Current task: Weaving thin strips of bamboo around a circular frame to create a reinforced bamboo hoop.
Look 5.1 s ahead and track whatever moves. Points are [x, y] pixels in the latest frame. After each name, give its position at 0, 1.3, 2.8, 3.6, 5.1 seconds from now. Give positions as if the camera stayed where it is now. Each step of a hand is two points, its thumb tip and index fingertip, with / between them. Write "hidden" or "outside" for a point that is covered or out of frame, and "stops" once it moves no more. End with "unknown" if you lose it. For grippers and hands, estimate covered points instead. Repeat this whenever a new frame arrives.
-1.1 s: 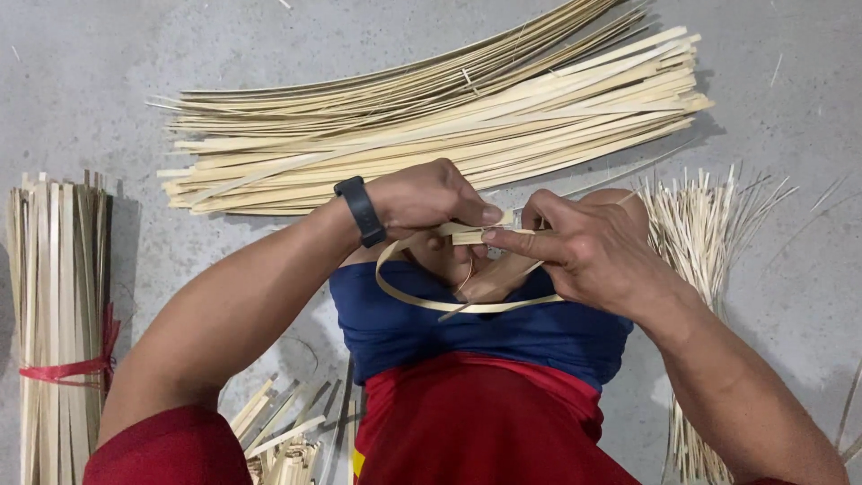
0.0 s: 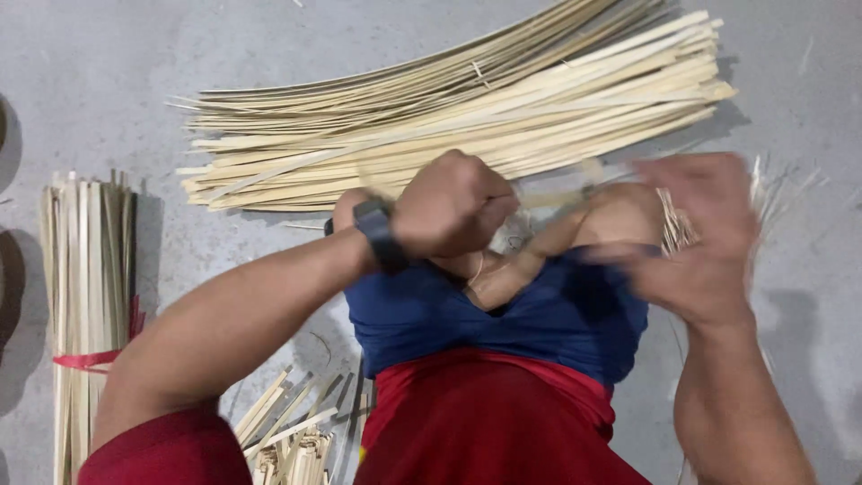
bamboo hoop: [492, 195] [561, 124] [575, 215] [582, 210] [480, 121]
thin bamboo binding strip: hidden [535, 190] [503, 235] hidden [456, 207]
left hand: [505, 212]/[509, 212] [493, 183]/[511, 189] [505, 264]/[518, 268] [490, 256]/[506, 258] [445, 199]/[445, 170]
right hand: [606, 221]/[616, 183] [555, 205]/[555, 207] [504, 175]/[497, 196] [517, 205]/[510, 221] [459, 214]/[459, 211]

